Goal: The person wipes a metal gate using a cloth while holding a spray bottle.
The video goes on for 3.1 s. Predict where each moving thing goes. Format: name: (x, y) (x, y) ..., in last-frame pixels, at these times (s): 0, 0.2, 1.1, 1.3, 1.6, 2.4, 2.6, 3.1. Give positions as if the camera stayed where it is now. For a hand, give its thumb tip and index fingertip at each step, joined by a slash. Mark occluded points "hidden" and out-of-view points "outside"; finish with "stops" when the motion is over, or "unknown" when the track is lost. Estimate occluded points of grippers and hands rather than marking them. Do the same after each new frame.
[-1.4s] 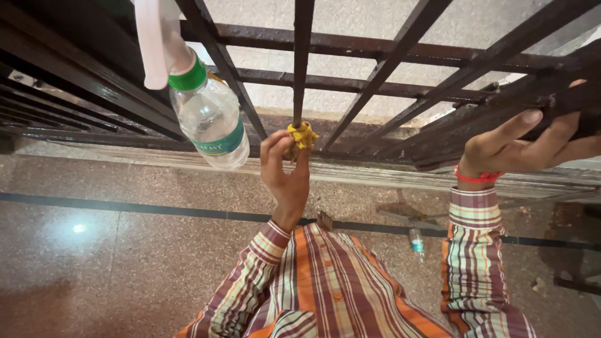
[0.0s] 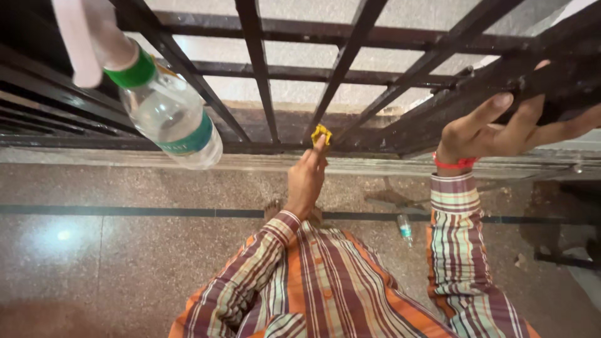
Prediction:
yellow cloth: (321, 135) (322, 134) (350, 142) (343, 147) (347, 150) (374, 150) (386, 149) (420, 142)
left hand: (325, 159)/(323, 136) (328, 154)/(325, 131) (353, 161)/(354, 151) (349, 158)/(347, 143) (350, 161)/(352, 147) (371, 164)/(375, 144) (379, 165)/(383, 141) (413, 162)/(416, 138)
right hand: (513, 100)/(545, 69) (509, 100)/(544, 70) (497, 106)/(525, 73) (497, 109)/(520, 73) (495, 112)/(523, 80) (486, 116)/(496, 94) (488, 117)/(492, 96) (511, 145)/(544, 106)

